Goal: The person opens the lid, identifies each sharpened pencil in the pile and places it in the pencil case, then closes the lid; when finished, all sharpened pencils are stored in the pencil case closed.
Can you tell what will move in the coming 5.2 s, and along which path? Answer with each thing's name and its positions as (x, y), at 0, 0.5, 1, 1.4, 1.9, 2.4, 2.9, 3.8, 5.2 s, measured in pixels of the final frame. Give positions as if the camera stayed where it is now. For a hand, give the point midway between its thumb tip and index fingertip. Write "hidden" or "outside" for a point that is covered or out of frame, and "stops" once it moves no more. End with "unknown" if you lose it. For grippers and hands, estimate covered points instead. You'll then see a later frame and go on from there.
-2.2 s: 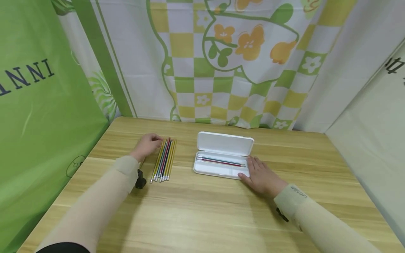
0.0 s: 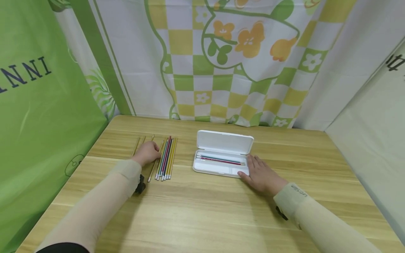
yellow pencil: (156, 160) (153, 159) (161, 153) (174, 145) (178, 148) (193, 151) (204, 152) (221, 160) (220, 162)
left hand: (162, 154) (162, 150) (167, 140) (179, 136) (185, 141) (202, 144) (214, 150) (227, 156) (211, 153)

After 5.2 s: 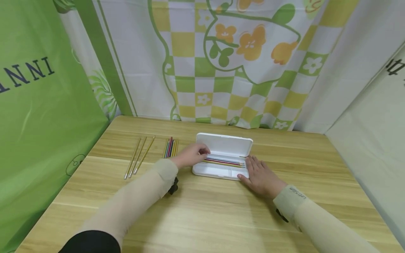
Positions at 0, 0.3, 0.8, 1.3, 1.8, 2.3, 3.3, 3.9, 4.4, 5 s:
yellow pencil: (164, 154) (164, 154) (164, 154) (158, 161) hidden hidden hidden hidden hidden (153, 158)
light blue pencil: (166, 153) (166, 153) (166, 153) (166, 153) (166, 153) (161, 162) (168, 153) (183, 149) (202, 151) (222, 157)
left hand: (211, 155) (195, 149) (174, 147) (170, 150) (167, 151) (168, 153) (177, 141) (196, 141) (215, 147) (226, 156)

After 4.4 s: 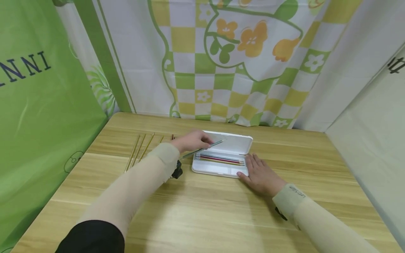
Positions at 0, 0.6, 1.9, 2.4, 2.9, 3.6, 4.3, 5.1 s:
light blue pencil: (202, 149) (222, 154) stops
red and dark blue pencil pair: (173, 137) (173, 137) (173, 137) (173, 137) (173, 137) (167, 157) (163, 158) (161, 157)
left hand: (215, 145) (226, 154) (222, 153) (206, 148) (185, 137) (177, 143) (178, 149) (173, 148)

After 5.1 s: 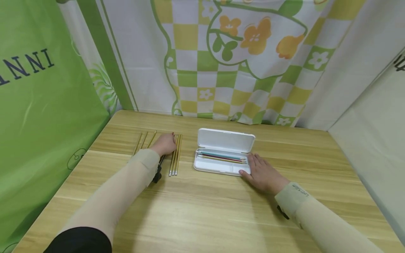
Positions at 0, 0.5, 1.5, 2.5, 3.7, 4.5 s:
yellow pencil: (173, 155) (175, 155) (177, 146) (209, 146) (226, 157) (224, 158)
left hand: (175, 146) (177, 149) (186, 137) (217, 144) (230, 157) (224, 154)

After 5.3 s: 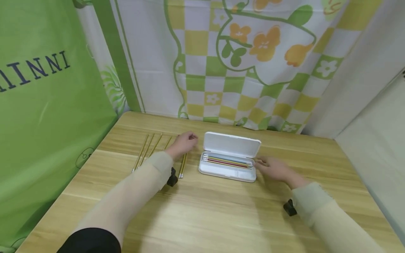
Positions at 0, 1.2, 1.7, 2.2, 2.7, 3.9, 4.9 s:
yellow pencil: (153, 150) (153, 150) (156, 144) (157, 140) (157, 143) (177, 139) (220, 137)
left hand: (201, 139) (207, 137) (168, 140) (156, 148) (159, 149) (182, 134) (223, 138)
right hand: (256, 159) (261, 149) (254, 162) (253, 167) stops

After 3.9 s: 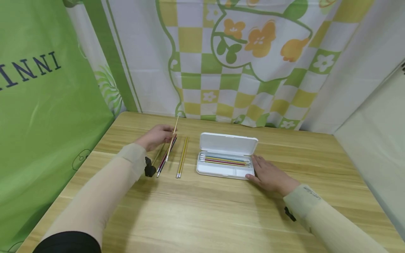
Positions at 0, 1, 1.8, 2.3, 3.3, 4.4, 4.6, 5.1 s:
yellow pencil: (172, 139) (215, 137) (228, 155) (227, 159) stops
left hand: (179, 133) (219, 136) (228, 156) (230, 158) (231, 159) (206, 129) (204, 130) (205, 137)

